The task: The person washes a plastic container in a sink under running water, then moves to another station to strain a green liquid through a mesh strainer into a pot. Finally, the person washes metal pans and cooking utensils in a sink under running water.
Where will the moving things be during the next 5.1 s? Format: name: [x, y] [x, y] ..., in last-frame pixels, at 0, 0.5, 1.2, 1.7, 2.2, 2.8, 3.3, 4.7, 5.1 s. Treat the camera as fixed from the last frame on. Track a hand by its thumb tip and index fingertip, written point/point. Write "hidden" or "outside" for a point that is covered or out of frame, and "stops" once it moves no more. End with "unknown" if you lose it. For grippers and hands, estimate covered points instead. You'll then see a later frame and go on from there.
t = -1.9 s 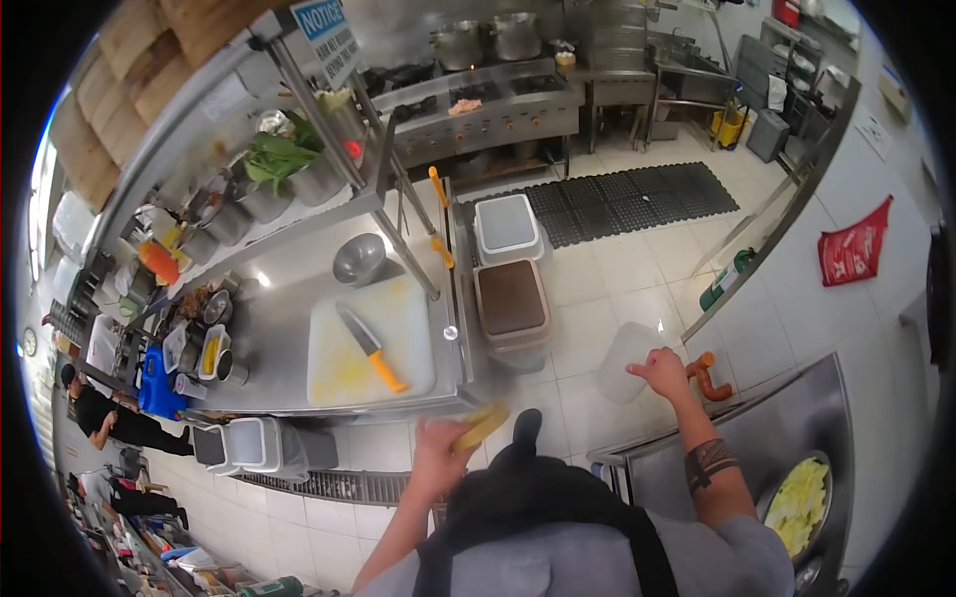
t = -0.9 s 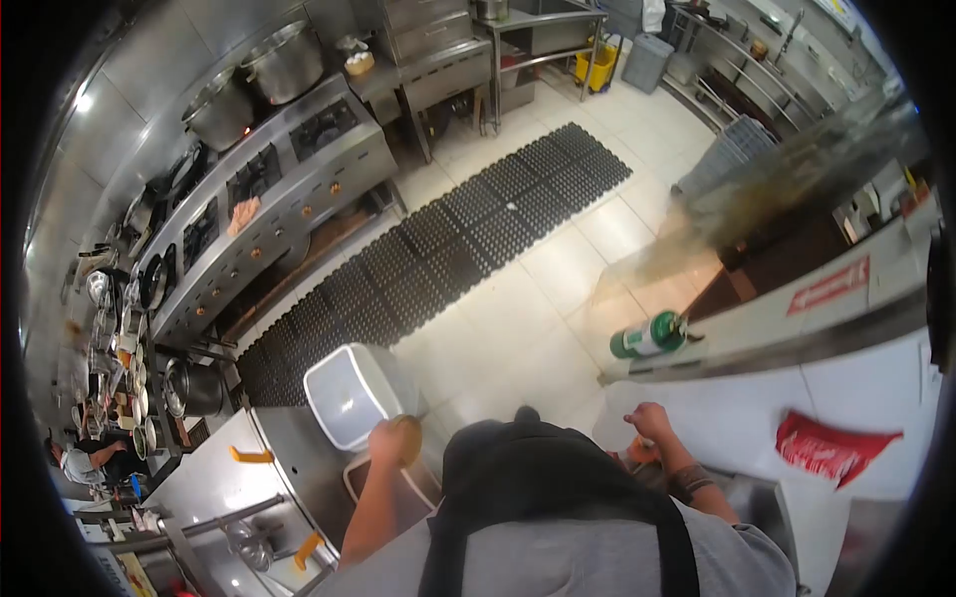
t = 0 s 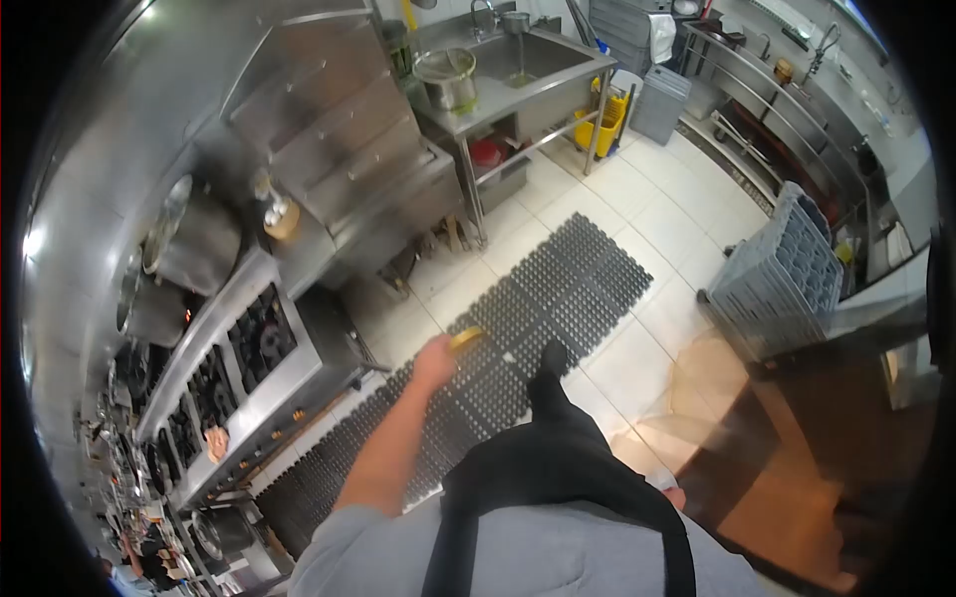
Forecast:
yellow round plastic lid: [466, 339] [496, 211] [506, 85] stops
translucent plastic container: [659, 482] [653, 202] [578, 50] [539, 20] [492, 60] [446, 61] [456, 19] [453, 37] [453, 37]
large long-handled mesh strainer: [444, 64] [444, 64] [444, 64] [444, 64] [444, 64] [447, 58] [498, 5] [405, 40] [410, 34]
stainless steel pot: [450, 87] [450, 87] [450, 87] [450, 87] [450, 87] [450, 87] [450, 87] [448, 88] [469, 61]
left hand: [454, 350]/[452, 346] [484, 221]/[478, 224] [502, 94]/[503, 103] [550, 30]/[515, 38] [507, 63]/[485, 69] [457, 64]/[432, 69] [456, 28]/[447, 29] [471, 42]/[471, 45] [465, 31]/[465, 35]
right hand: [655, 489]/[663, 495] [661, 209]/[669, 215] [598, 52]/[599, 50] [565, 22]/[560, 15] [495, 58]/[496, 62] [461, 66]/[459, 69] [538, 10]/[532, 16] [465, 67]/[466, 66] [490, 39]/[490, 37]

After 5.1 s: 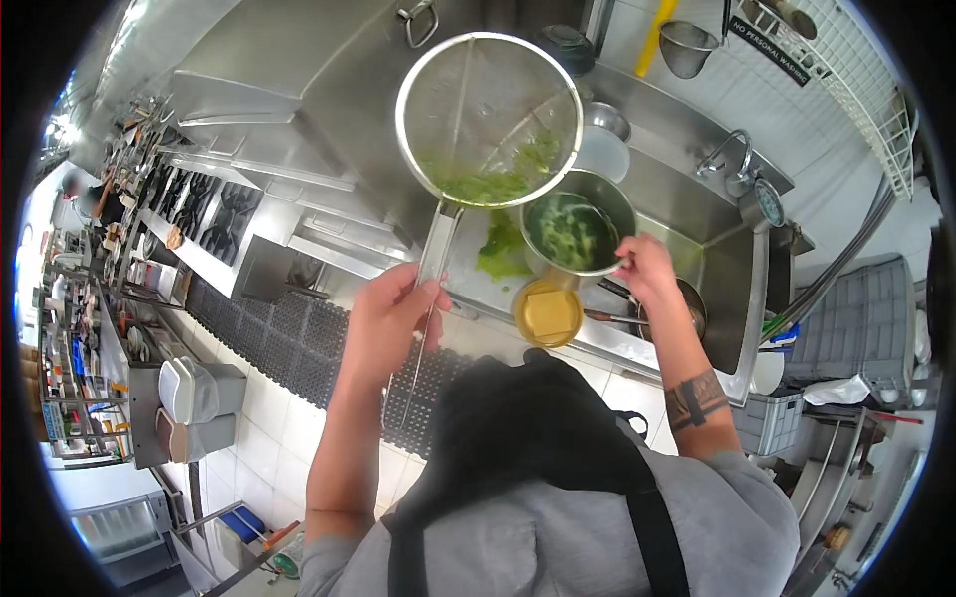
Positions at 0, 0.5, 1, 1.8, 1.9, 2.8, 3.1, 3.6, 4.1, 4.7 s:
large long-handled mesh strainer: [488, 121] [604, 166] [604, 157] [592, 159] stops
stainless steel pot: [577, 225] [704, 256] [712, 200] [660, 113] [656, 111] [649, 107] stops
left hand: [434, 286]/[445, 283] [566, 237]/[569, 240] [562, 212]/[562, 197] [530, 200]/[532, 195] [530, 201]/[532, 197] [533, 201]/[535, 195] [535, 201]/[535, 194] [536, 201]/[536, 194] [533, 205]/[533, 198] [528, 210]/[529, 203]
right hand: [621, 247]/[628, 242] [739, 273]/[746, 270] [753, 213]/[758, 211] [700, 102]/[701, 97] [695, 99]/[695, 93] [682, 88]/[683, 84] [681, 88]/[682, 84] unknown

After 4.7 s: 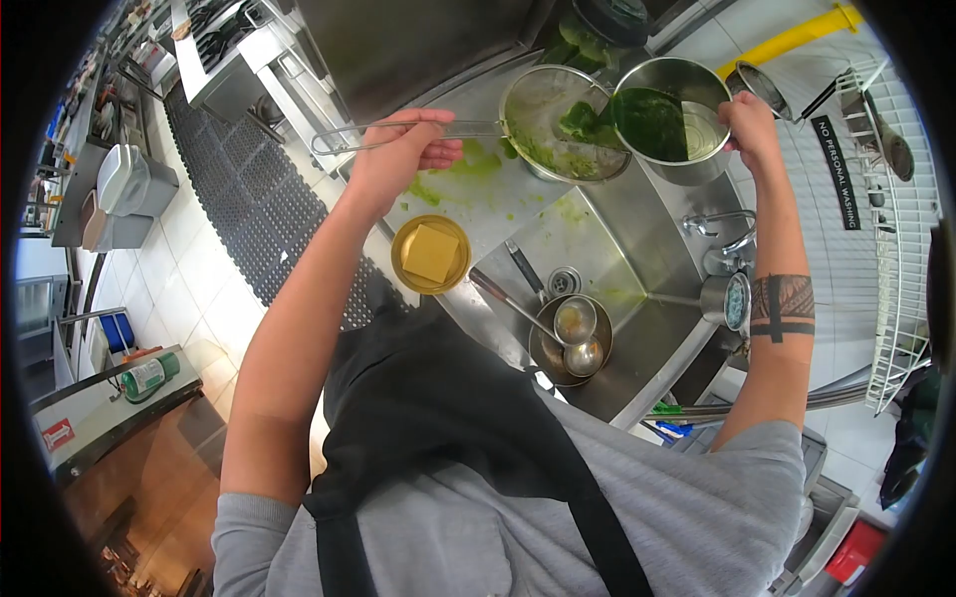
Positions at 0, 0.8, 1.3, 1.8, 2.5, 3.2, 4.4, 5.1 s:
left hand: [439, 123]/[451, 119] [438, 121]/[452, 117] [438, 117]/[453, 114] [446, 97]/[459, 97] [451, 100]/[464, 100] [448, 101]/[461, 107] stops
right hand: [721, 111]/[726, 109] [719, 106]/[723, 108] [720, 108]/[723, 110] [720, 110]/[722, 110] [716, 105]/[719, 106] [713, 91]/[715, 89] [703, 82]/[687, 64] [699, 74]/[684, 56]

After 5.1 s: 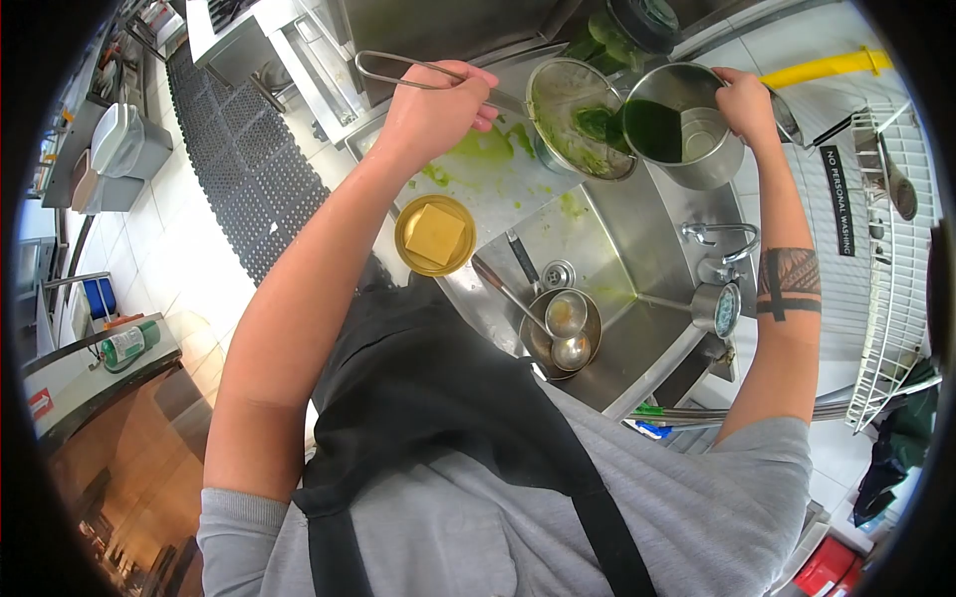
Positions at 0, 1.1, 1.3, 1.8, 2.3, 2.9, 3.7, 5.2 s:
right hand: [725, 91]/[711, 71] [716, 79]/[704, 62] [714, 78]/[702, 59] [714, 78]/[704, 60] [711, 77]/[700, 59] [708, 74]/[695, 57] [706, 68]/[694, 55] [699, 64]/[686, 51]

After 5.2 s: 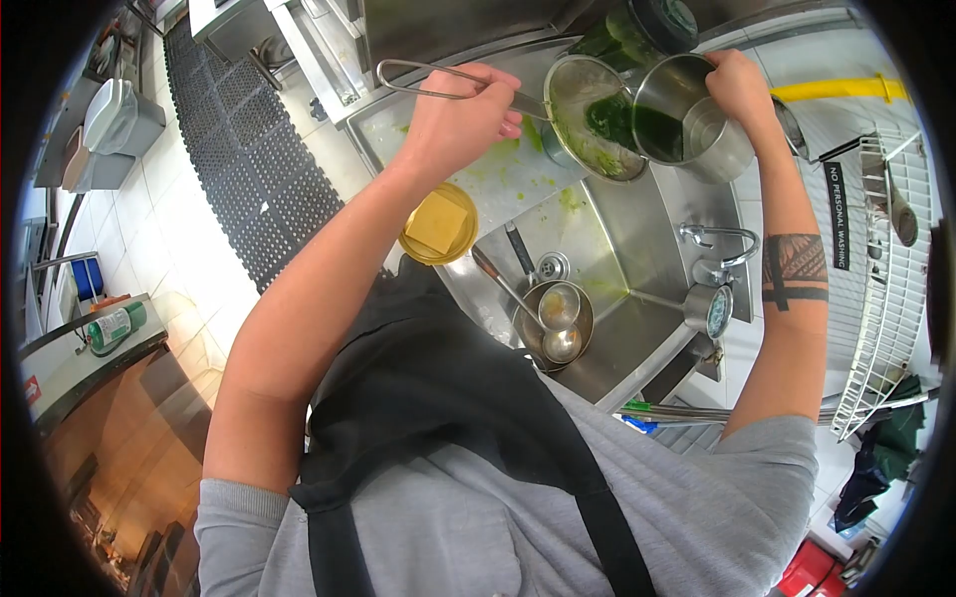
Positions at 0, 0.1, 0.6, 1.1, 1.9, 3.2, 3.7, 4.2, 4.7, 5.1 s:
large long-handled mesh strainer: [595, 118] [594, 118] [593, 118] [591, 117] [594, 117] [630, 133] [637, 135] [642, 143] [651, 148] [655, 150]
stainless steel pot: [692, 116] [692, 116] [691, 113] [688, 110] [690, 109] [513, 131] stops
left hand: [507, 86]/[515, 93] [505, 87]/[514, 92] [503, 87]/[512, 93] [501, 88]/[512, 92] [499, 87]/[511, 88] [511, 82]/[519, 82] [530, 90]/[531, 85] [523, 106]/[512, 92] [490, 123]/[484, 98] [469, 101]/[480, 100]
right hand: [718, 73]/[706, 59] [717, 72]/[705, 57] [713, 66]/[704, 53] [704, 59]/[695, 42] [700, 52]/[694, 39] [530, 167]/[544, 169] [543, 207]/[542, 205] [555, 250]/[550, 249] stops

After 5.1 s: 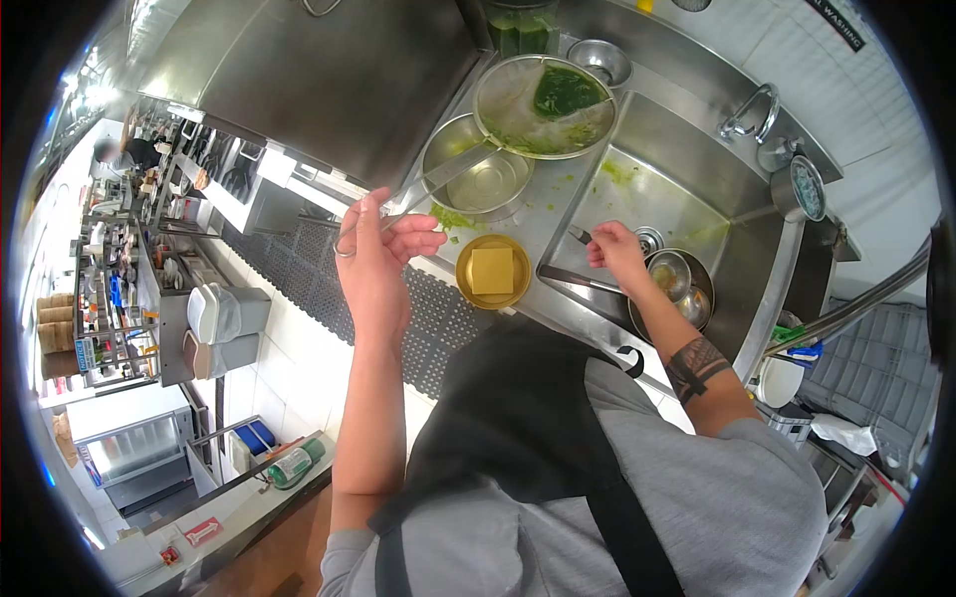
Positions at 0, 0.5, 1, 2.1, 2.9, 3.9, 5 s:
right hand: [595, 233]/[592, 233] [594, 239]/[590, 239] [597, 241]/[593, 241] [642, 181]/[644, 173] [586, 98]/[560, 70] [587, 92]/[562, 67] [578, 95]/[548, 72]

